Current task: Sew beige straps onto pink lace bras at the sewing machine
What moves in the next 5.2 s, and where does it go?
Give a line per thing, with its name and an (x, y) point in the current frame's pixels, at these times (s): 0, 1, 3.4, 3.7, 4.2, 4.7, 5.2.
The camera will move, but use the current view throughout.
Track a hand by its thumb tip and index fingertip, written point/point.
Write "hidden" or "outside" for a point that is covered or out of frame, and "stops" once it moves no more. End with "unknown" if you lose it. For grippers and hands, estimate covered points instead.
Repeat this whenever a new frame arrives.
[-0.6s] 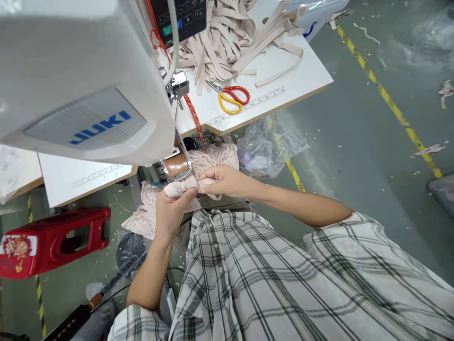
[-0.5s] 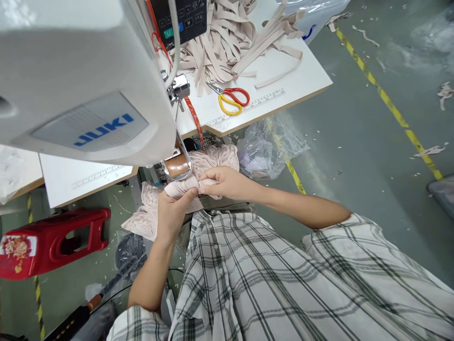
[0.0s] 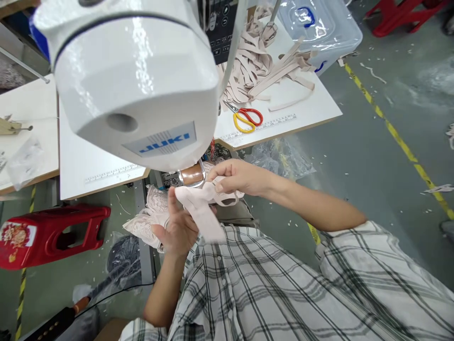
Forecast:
pink lace bra: (202, 202) (192, 184) (195, 182) (196, 179) (197, 179) (229, 183) (216, 186)
left hand: (157, 219)/(176, 182) (193, 197)/(194, 175) (201, 189)/(190, 167) (199, 190)/(187, 167) (202, 193)/(177, 170) (220, 220)/(223, 205) (205, 196)/(206, 207)
right hand: (212, 191)/(207, 189) (200, 169)/(195, 168) unknown

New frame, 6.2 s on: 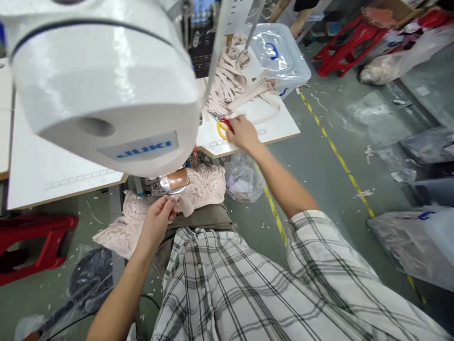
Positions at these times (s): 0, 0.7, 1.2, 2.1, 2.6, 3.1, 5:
pink lace bra: (195, 191) (184, 198) (180, 204) (176, 204) (196, 198) (204, 202) (176, 192)
red and yellow scissors: (223, 125) (207, 211) (213, 210) (220, 208) (228, 115) stops
left hand: (176, 198)/(174, 210) (171, 199)/(172, 209) (167, 203)/(166, 215) (162, 203)/(163, 215) (186, 206)/(190, 212) (187, 216)/(201, 199) (183, 203)/(176, 181)
right hand: (228, 130)/(228, 122) (209, 222)/(204, 208) (212, 222)/(206, 207) (215, 211)/(211, 203) (197, 198)/(192, 187) (205, 183)/(205, 193) unknown

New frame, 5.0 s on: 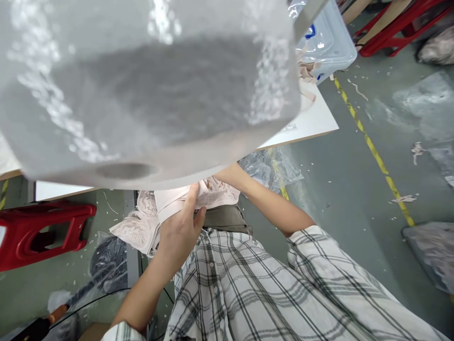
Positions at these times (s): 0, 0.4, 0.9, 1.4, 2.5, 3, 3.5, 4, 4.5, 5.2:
pink lace bra: (193, 196) (193, 194) (194, 194) (196, 192) (218, 192) (245, 250) (237, 176) (148, 229) (137, 226) (137, 226)
pink lace bra: hidden hidden hidden hidden hidden (323, 228) (323, 228) (203, 206) (172, 263) (244, 223)
left hand: (201, 208)/(193, 183) (199, 210)/(192, 184) (202, 211)/(196, 185) (206, 210)/(202, 182) (239, 243)/(228, 213) unknown

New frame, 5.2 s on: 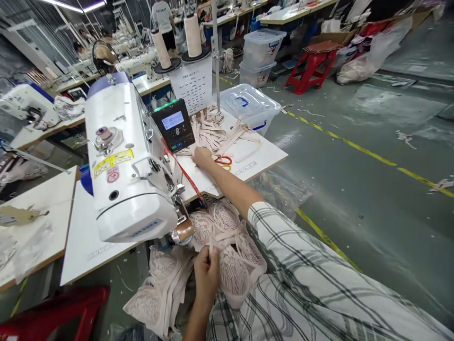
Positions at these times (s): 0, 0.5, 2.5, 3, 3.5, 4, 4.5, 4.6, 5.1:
pink lace bra: (231, 258) (220, 272) (198, 261) (198, 256) (199, 255) (201, 252) stops
beige strap: hidden (213, 212) (186, 234) (188, 232) hidden hidden hidden hidden hidden
left hand: (215, 246)/(216, 260) (197, 247)/(207, 246) (180, 248)/(181, 238) (185, 246)/(190, 237) (179, 237)/(184, 230) stops

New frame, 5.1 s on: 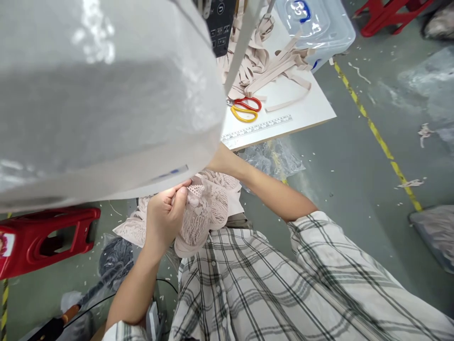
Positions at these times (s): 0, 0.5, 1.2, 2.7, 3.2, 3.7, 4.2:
pink lace bra: (206, 208) (209, 205) (208, 203) (209, 196) (203, 197) (205, 198) (211, 192)
left hand: (183, 188)/(189, 182) (180, 196)/(185, 187) (180, 196)/(179, 184) (201, 200)/(197, 181) (168, 189)/(171, 189) (174, 184)/(170, 189) (180, 179)/(172, 181)
right hand: (186, 155)/(190, 156) (184, 154)/(182, 151) (187, 154)/(185, 153) (186, 150)/(182, 150) (182, 152)/(180, 150) (184, 150)/(181, 148) (190, 147)/(188, 145)

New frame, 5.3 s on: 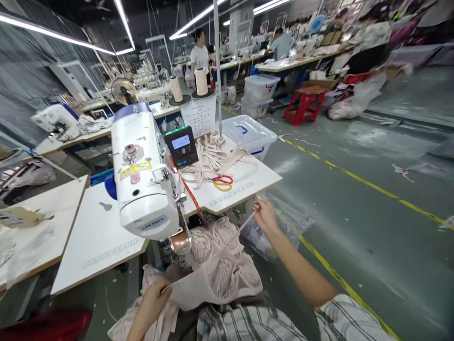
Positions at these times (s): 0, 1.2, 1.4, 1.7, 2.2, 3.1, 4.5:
pink lace bra: (216, 279) (227, 293) (227, 294) (214, 289) (203, 283) (196, 282) (201, 273)
beige strap: (245, 224) (198, 261) (201, 263) (200, 270) (193, 281) (190, 271) (194, 260)
left hand: (175, 285)/(172, 295) (205, 278)/(202, 287) (202, 276)/(201, 280) (193, 279)/(196, 273) (189, 281)/(193, 281) (187, 267)/(191, 269) (191, 261)/(193, 260)
right hand: (255, 198)/(259, 203) (208, 294)/(203, 275) (208, 281)/(206, 272) (204, 288)/(203, 285) (197, 289)/(197, 293) (191, 273)/(187, 274) (195, 263)/(193, 265)

